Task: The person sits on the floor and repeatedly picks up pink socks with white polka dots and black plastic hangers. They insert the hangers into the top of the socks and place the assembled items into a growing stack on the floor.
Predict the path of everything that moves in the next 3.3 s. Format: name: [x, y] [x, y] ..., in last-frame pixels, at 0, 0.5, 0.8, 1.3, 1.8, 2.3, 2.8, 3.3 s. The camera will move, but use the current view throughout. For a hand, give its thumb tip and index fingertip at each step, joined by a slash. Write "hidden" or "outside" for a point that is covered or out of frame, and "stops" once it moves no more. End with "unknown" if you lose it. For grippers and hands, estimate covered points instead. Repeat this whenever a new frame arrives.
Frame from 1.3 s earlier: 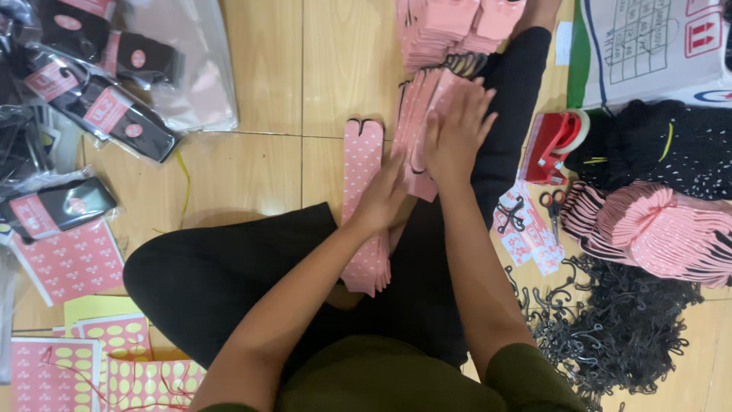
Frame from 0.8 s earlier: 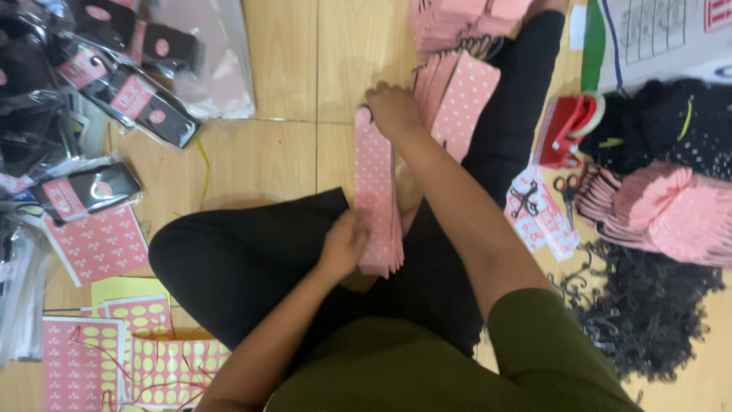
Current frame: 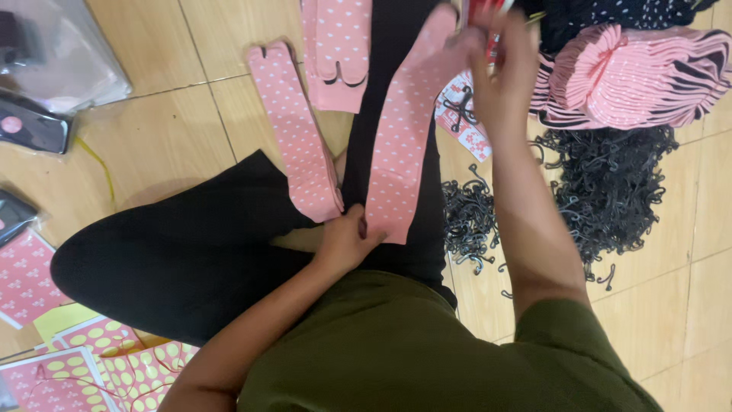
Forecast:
pink polka-dot sock pair: [405, 126] [405, 183] [403, 179] [412, 184] [407, 175] [376, 17] [356, 5] [356, 5]
black plastic hanger: hidden hidden hidden [395, 108] [418, 115] hidden hidden hidden
left hand: [384, 232]/[365, 224] [425, 164]/[434, 126] [403, 151]/[378, 120] [422, 149]/[411, 128] [402, 142]/[401, 131] [308, 42]/[284, 3] [335, 191]/[333, 172] [332, 196]/[328, 180]
right hand: [476, 49]/[482, 52] [456, 182]/[448, 176] [474, 184]/[473, 178] [413, 104]/[410, 91] [429, 98]/[423, 97] [374, 62]/[401, 25] [330, 46]/outside [279, 54]/[281, 54]

